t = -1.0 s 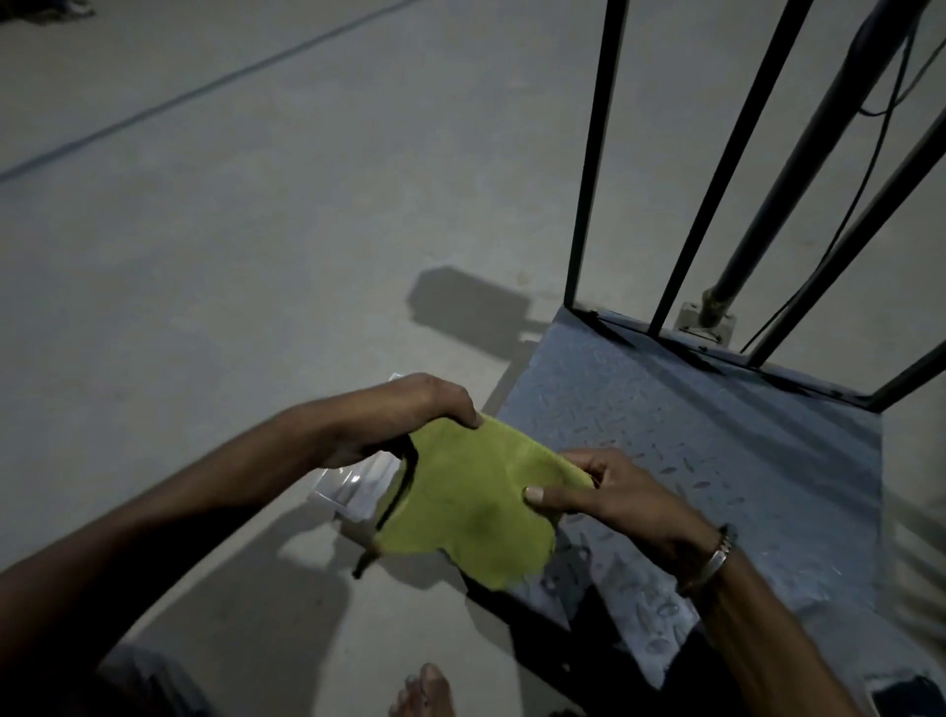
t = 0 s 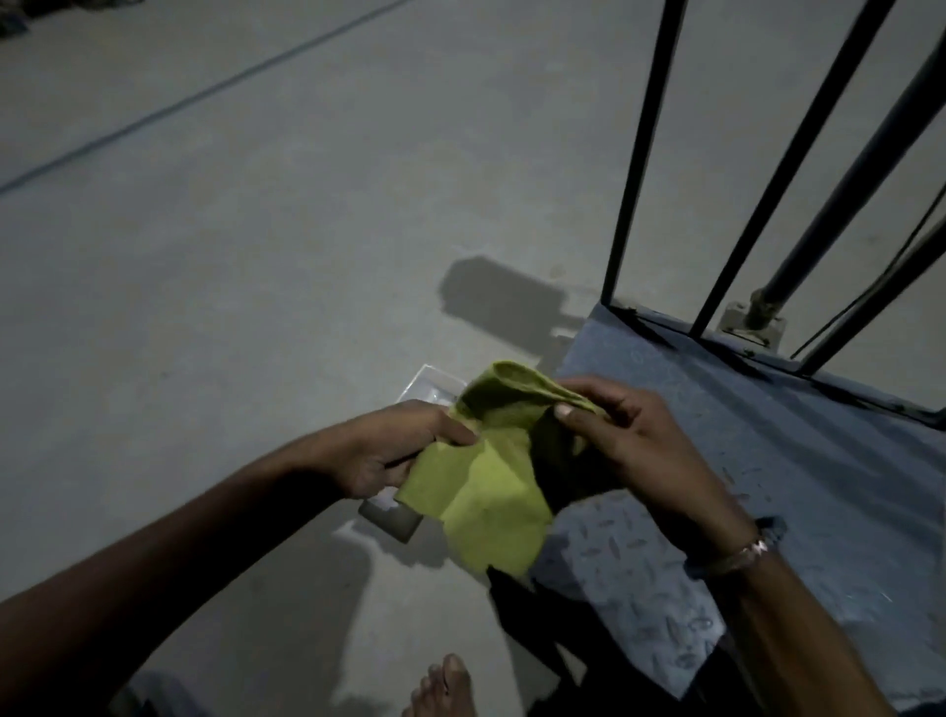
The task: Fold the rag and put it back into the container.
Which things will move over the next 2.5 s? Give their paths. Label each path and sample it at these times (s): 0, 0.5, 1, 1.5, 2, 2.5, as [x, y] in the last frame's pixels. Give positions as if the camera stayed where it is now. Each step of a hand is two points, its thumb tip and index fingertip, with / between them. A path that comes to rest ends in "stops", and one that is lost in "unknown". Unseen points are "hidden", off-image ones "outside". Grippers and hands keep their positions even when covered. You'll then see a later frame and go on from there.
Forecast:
yellow-green rag: [495, 461] [410, 485] [409, 517] [397, 447] [396, 443] [389, 442]
left hand: [481, 441]/[494, 448] [400, 463]/[417, 446] [378, 502]/[386, 509] [380, 468]/[371, 474] [390, 457]/[369, 451] [405, 465]/[398, 469]
right hand: [561, 407]/[541, 392] [473, 472]/[447, 442] [424, 519]/[417, 501] [424, 419]/[424, 401] [422, 419]/[415, 412] [393, 441]/[411, 442]

